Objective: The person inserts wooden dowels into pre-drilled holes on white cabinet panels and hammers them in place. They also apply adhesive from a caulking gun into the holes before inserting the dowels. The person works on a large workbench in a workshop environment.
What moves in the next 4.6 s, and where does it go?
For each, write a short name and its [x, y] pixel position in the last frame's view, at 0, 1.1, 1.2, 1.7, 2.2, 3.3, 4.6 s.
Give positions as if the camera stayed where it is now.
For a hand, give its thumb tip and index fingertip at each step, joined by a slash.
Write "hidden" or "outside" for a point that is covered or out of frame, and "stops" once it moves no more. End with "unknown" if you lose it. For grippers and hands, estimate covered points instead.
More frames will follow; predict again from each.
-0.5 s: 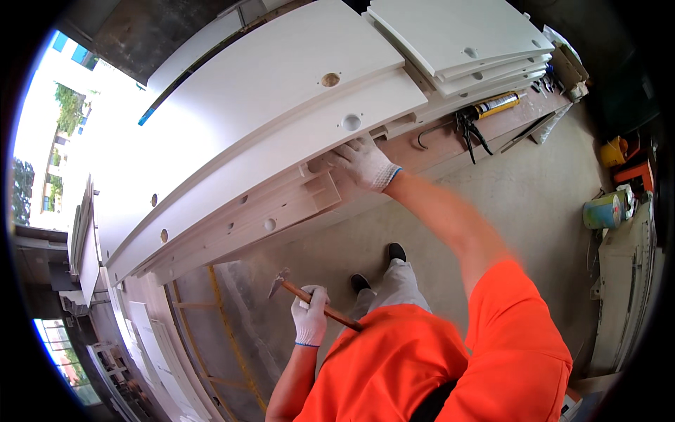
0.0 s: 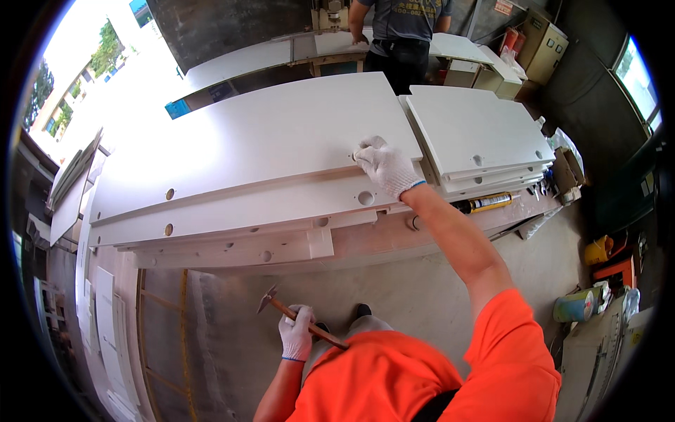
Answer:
claw hammer with wooden handle: [295, 315] [271, 292] [257, 292] [229, 305] [223, 297] [255, 290] [362, 250]
left hand: [306, 309]/[308, 313] [259, 284]/[264, 292] [240, 283]/[246, 290] [204, 296]/[208, 300] [198, 286]/[202, 293] [246, 285]/[246, 285] [318, 245]/[312, 249]
right hand: [361, 162]/[360, 158] [297, 154]/[306, 154] [239, 165]/[248, 164] [181, 173]/[184, 173] [180, 188]/[184, 187] [206, 258]/[206, 239] [531, 273]/[526, 276]

